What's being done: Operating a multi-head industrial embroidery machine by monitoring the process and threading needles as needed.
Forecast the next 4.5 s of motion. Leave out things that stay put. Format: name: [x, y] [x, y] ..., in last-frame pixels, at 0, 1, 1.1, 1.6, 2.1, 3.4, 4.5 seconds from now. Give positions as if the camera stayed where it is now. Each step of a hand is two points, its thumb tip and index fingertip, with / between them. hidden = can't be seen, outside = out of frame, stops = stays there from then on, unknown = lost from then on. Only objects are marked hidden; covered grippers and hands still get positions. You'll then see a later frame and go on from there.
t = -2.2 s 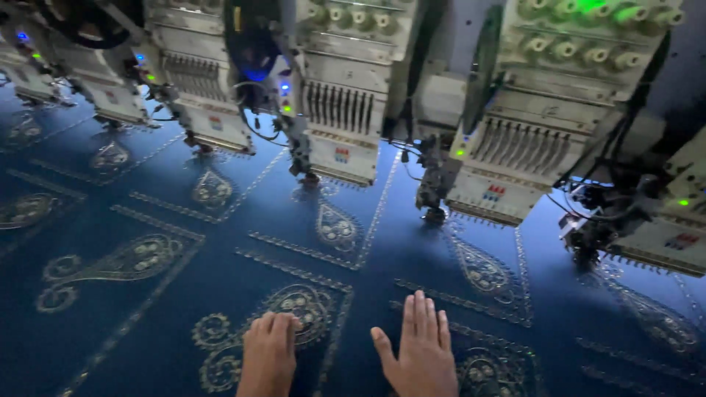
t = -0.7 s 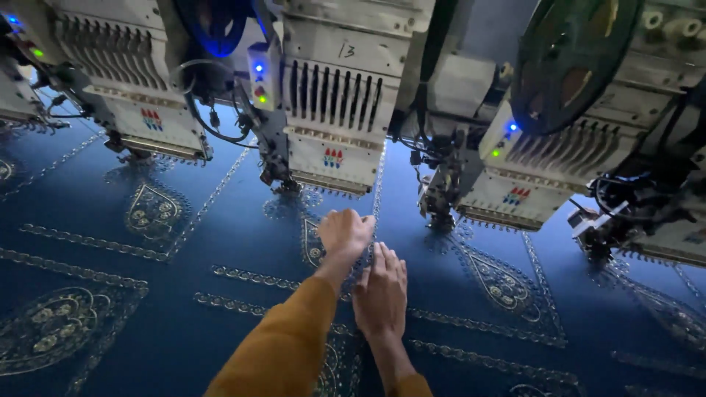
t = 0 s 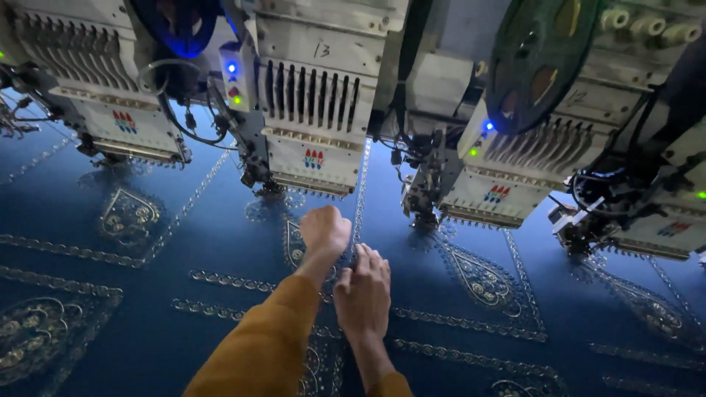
left hand: [345, 220]/[339, 235] [336, 218]/[334, 223] [330, 222]/[329, 225] [346, 219]/[336, 233] [330, 222]/[327, 221] [356, 222]/[347, 240] [396, 378]/[377, 335]
right hand: [349, 270]/[359, 245] [352, 271]/[358, 245] [353, 273]/[359, 246] [361, 268]/[360, 246] [351, 280]/[354, 253] [362, 271]/[364, 241] outside/[419, 381]

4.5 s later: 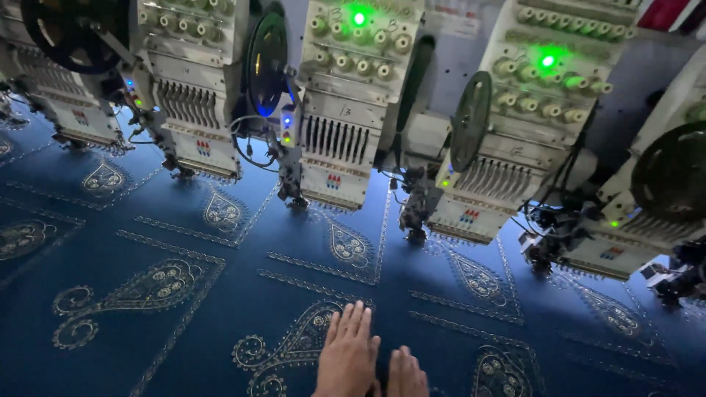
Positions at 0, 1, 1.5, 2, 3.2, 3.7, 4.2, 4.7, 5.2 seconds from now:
left hand: [379, 337]/[369, 309] [403, 374]/[415, 384] [445, 394]/outside outside unknown

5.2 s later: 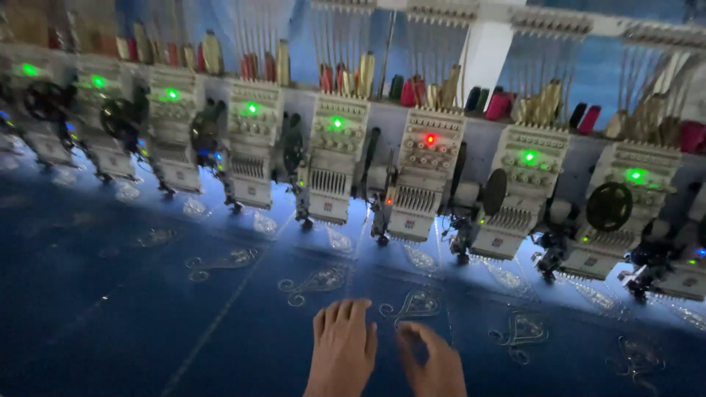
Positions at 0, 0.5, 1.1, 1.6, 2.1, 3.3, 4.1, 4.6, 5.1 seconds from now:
left hand: [377, 329]/[373, 308] [369, 300]/[367, 297] [372, 225]/[374, 228] [373, 236]/[375, 238] [370, 230]/[371, 232] [373, 226]/[373, 239] [369, 233]/[370, 236] [367, 230]/[371, 229] [370, 233]/[374, 224]
right hand: [400, 340]/[400, 328] [392, 297]/[392, 298] [379, 238]/[381, 245] [378, 245]/[376, 227] [375, 236]/[372, 238] [379, 235]/[376, 236] [376, 236]/[374, 236] [378, 231]/[378, 233] [379, 232]/[379, 234]

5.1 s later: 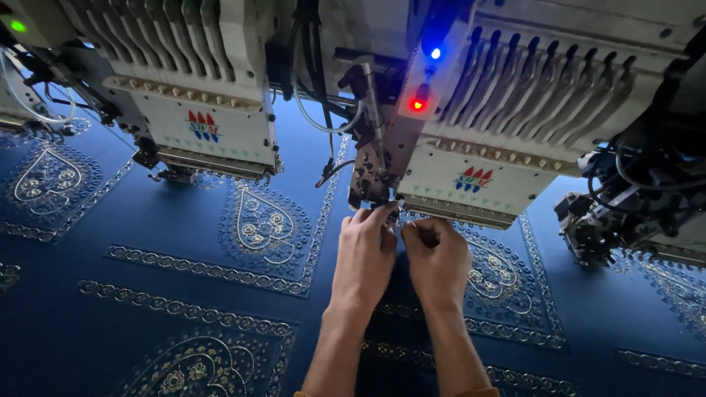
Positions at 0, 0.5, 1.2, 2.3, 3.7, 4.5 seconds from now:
thin embroidery thread: [400, 224] [400, 223] [403, 218] [399, 221] [406, 260] [413, 247]
left hand: [386, 228]/[398, 199] [386, 227]/[399, 198] [389, 223]/[399, 208] [250, 230]/[257, 216] [393, 311]/[400, 306] [389, 299]/[389, 292]
right hand: [411, 222]/[411, 222] [409, 222]/[409, 221] [411, 216]/[413, 213] [406, 242]/[406, 215] [408, 241]/[404, 261] [425, 212]/[422, 212]

